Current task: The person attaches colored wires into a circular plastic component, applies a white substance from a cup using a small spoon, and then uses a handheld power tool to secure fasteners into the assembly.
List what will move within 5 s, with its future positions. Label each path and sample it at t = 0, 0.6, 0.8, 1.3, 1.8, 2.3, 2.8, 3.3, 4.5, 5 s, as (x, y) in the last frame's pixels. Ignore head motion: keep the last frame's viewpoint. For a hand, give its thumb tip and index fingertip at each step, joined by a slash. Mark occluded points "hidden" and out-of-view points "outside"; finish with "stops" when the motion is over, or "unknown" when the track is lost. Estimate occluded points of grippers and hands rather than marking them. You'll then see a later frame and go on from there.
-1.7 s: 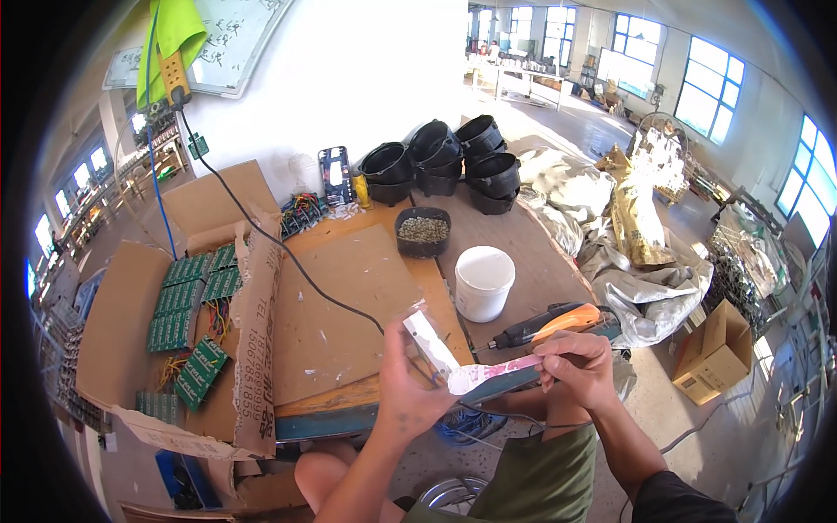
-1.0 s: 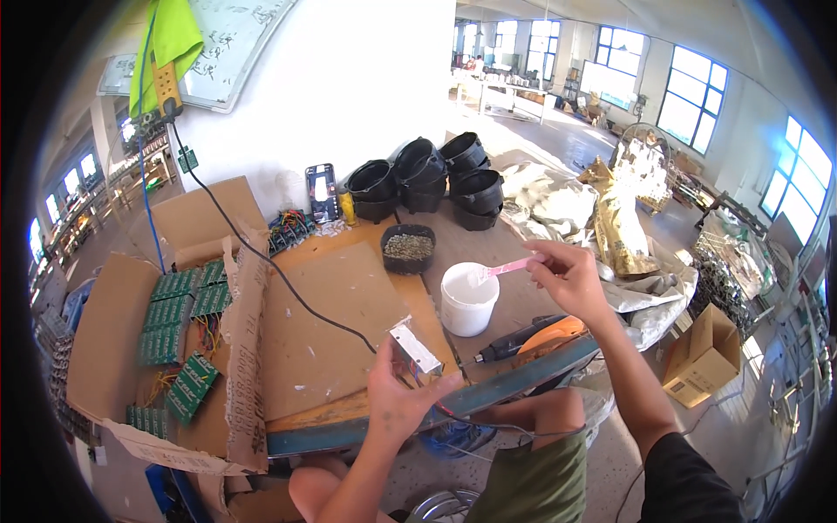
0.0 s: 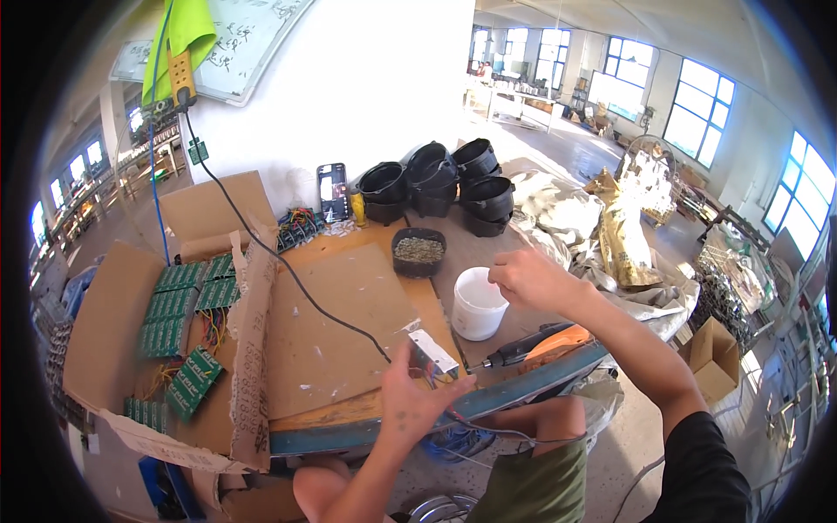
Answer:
wired circuit board with white-coated metal bar: (430, 353) (429, 353) (420, 354) (405, 360) (417, 358) (405, 371) (384, 345) (333, 372) (374, 349) (305, 334)
small pink spoon: (500, 283) (516, 287) (492, 353) (481, 382) (521, 318) (500, 294) stops
round black plastic housing: hidden hidden hidden hidden hidden hidden hidden hidden (567, 437) (479, 376)
left hand: (469, 379)/(434, 351) (462, 375)/(419, 333) (452, 371)/(403, 339) (436, 377)/(376, 338) (454, 378)/(408, 336) (422, 393)/(411, 375) (405, 363)/(382, 347) (363, 390)/(330, 368) (398, 371)/(371, 342) (328, 347)/(316, 328)
right hand: (507, 283)/(504, 279) (557, 290)/(548, 285) (541, 340)/(531, 335) (518, 382)/(511, 373) (560, 323)/(551, 324) (616, 296)/(614, 294) (568, 431)/(578, 420) (556, 445)/(564, 440) (576, 422)/(563, 425) (489, 411)/(498, 392)

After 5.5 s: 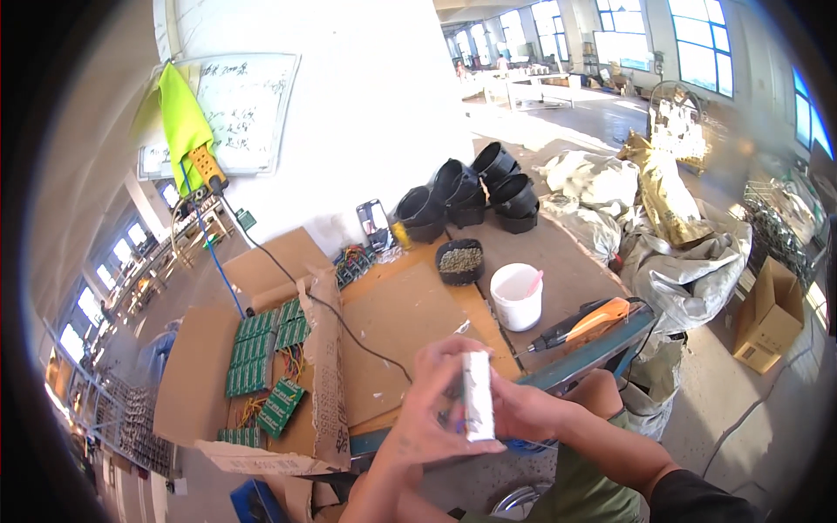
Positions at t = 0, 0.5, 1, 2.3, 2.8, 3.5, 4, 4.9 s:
wired circuit board with white-coated metal bar: (476, 396) (536, 449) (574, 394) (488, 360) (486, 361) (484, 364) (485, 363) (492, 365)
round black plastic housing: (490, 367) (461, 371) (461, 371) (475, 371) (481, 368) (485, 364) (486, 362) (492, 362)
left hand: (502, 445)/(485, 359) (521, 489)/(554, 418) (476, 418)/(416, 361) (490, 400)/(443, 355) (500, 396)/(451, 356) (503, 393)/(454, 356) (508, 388)/(457, 361) (453, 264)/(453, 259)
right hand: (488, 370)/(454, 407) (508, 425)/(491, 445) (569, 334)/(560, 352) (508, 341)/(498, 335) (502, 351)/(493, 344) (511, 357)/(495, 353) (518, 362)/(494, 356) (586, 307)/(604, 332)

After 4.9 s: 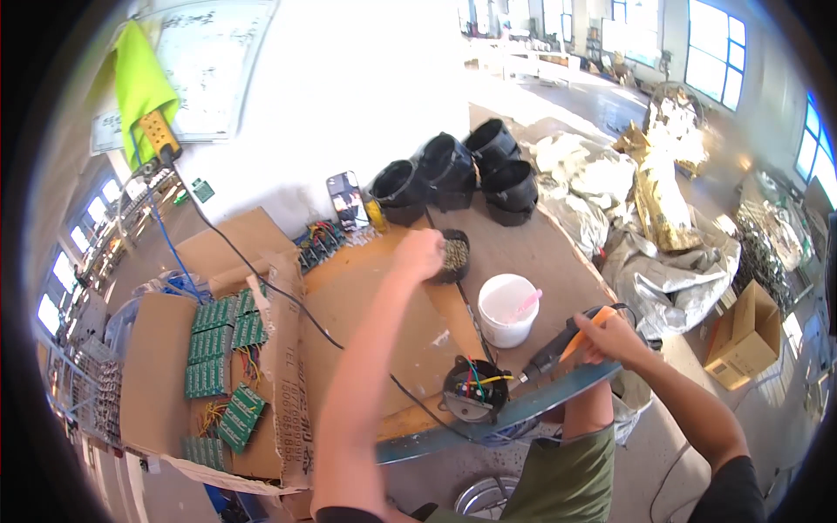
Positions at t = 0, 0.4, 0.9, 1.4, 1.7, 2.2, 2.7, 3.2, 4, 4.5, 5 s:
orange and black electric screwdriver: (573, 340) (580, 325) (661, 343) (669, 401) (650, 398) (647, 377) (588, 381) (570, 383) (557, 386) (590, 376) (598, 363)
left hand: (447, 255)/(448, 248) (456, 242)/(454, 238) (381, 328)/(394, 334) (484, 426)/(498, 423) (493, 438)/(502, 430) (467, 406)/(468, 395) (474, 437)/(466, 369) (481, 431)/(472, 374) (482, 424)/(473, 377) (404, 357)/(402, 366) (422, 366)/(432, 360)
right hand: (589, 327)/(602, 355) (577, 310)/(586, 318) (674, 334)/(659, 299) (681, 394)/(669, 349) (695, 391)/(668, 332) (672, 361)/(663, 337) (527, 388)/(547, 355) (506, 393)/(519, 362) (495, 393)/(494, 356) (524, 396)/(532, 355) (600, 350)/(603, 317)

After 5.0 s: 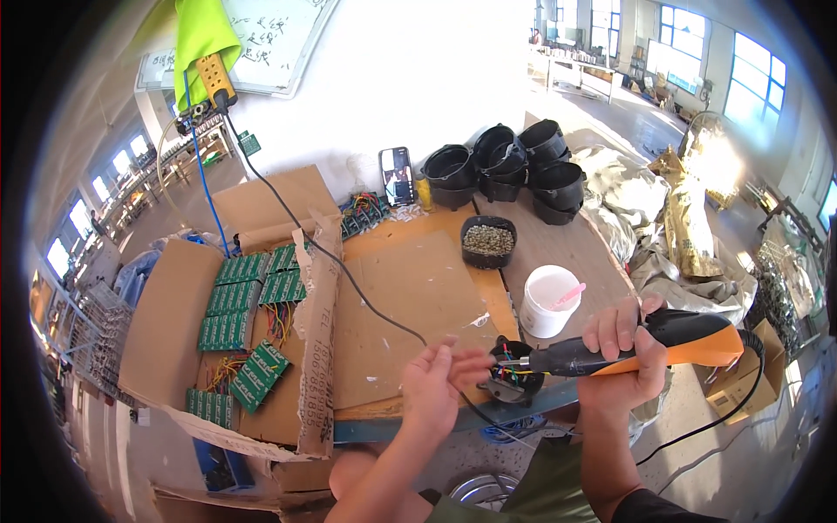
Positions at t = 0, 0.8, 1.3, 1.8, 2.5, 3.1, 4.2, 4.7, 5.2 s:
round black plastic housing: (513, 374) (513, 374) (513, 374) (513, 374) (510, 375) (514, 371) hidden hidden (505, 389)
orange and black electric screwdriver: (641, 345) (619, 357) (629, 359) (640, 364) (629, 331) (626, 322) (535, 332) (513, 347) (531, 325)
left hand: (450, 346)/(459, 342) (473, 361)/(477, 374) (469, 360)/(476, 364) (471, 356)/(478, 367) (512, 417)/(499, 381) (527, 413)/(493, 368) (512, 410)/(512, 397) (512, 410)/(511, 406) (515, 411)/(499, 383)
right hand: (643, 332)/(645, 304) (618, 353)/(622, 322) (621, 362)/(627, 327) (623, 372)/(627, 342) (632, 333)/(634, 298) (622, 327)/(625, 285) (483, 353)/(490, 323) (475, 370)/(470, 336) (482, 351)/(485, 326)

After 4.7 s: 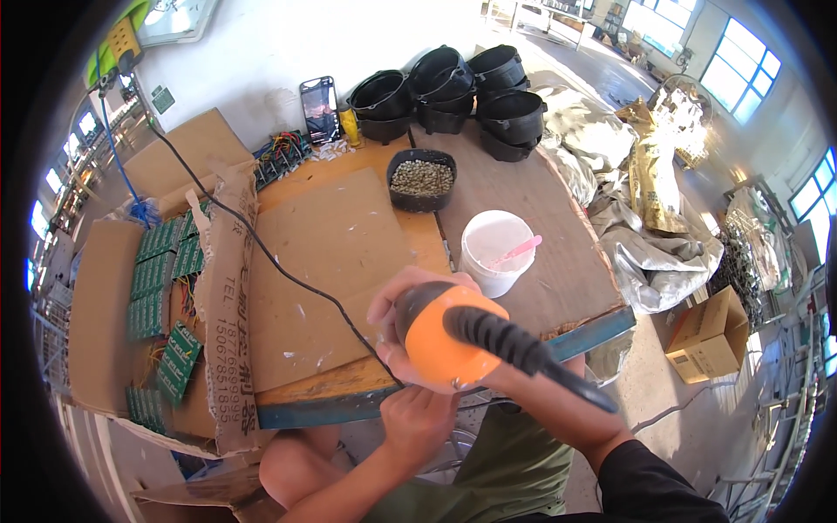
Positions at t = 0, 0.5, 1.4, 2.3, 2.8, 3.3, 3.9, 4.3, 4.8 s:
wired circuit board with white-coated metal bar: hidden hidden hidden (448, 348) (447, 345) (446, 344) (441, 389) outside hidden
round black plastic housing: hidden (442, 366) (444, 366) (449, 346) (448, 345) (449, 346) (440, 381) outside hidden
orange and black electric screwdriver: (442, 329) (467, 298) (471, 296) (580, 327) (568, 324) (546, 332) (683, 498) (628, 349) (574, 285)
left hand: (453, 389)/(450, 386) (457, 390)/(435, 359) (479, 375)/(411, 315) (480, 381)/(404, 321) (481, 376)/(408, 320) (481, 380)/(409, 321) (471, 417)/(397, 356) outside outside
right hand: (390, 364)/(384, 315) (402, 332)/(404, 300) (409, 327)/(410, 294) (495, 350)/(494, 311) (488, 348)/(490, 310) (473, 355)/(476, 328) (590, 502)/(643, 470) (659, 325)/(637, 322) (570, 265)/(553, 281)

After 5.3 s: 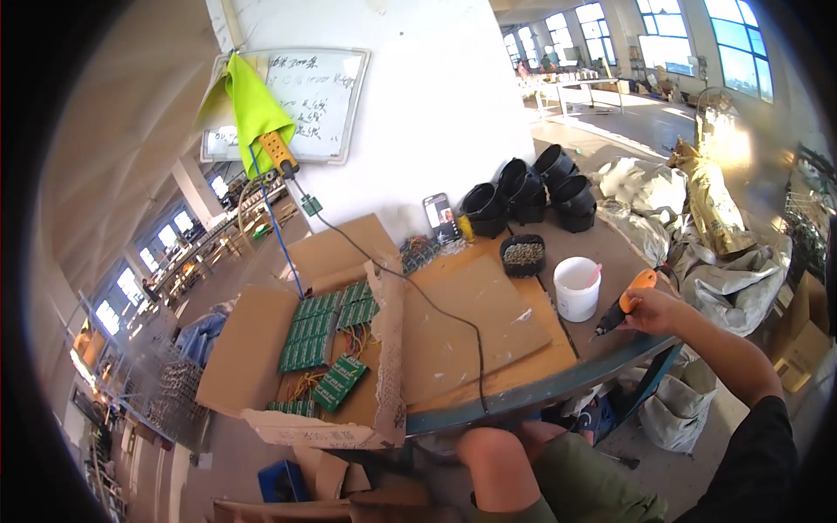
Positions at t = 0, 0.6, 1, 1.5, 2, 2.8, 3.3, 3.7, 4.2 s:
green circuit board panel with wires: (339, 382) (344, 376) (394, 371) (448, 368) (437, 371) (351, 378) (363, 387) stops
small green circuit board with colored wires: hidden hidden hidden hidden hidden (558, 358) (576, 374) (569, 373) (572, 385)
left hand: (268, 514)/(245, 509) (349, 393)/(329, 356) (393, 404)/(379, 343) (463, 390)/(449, 340) (462, 376)/(448, 341) (362, 383)/(339, 363) (548, 365)/(507, 334) (546, 359)/(543, 352) (556, 368)/(553, 363)
right hand: (628, 289)/(620, 304) (628, 349)/(627, 360) (486, 382)/(488, 381) (473, 355)/(490, 357) (468, 355)/(489, 357) (566, 338)/(543, 362) (579, 349)/(561, 358) (581, 350)/(557, 362) (577, 359)/(561, 378)

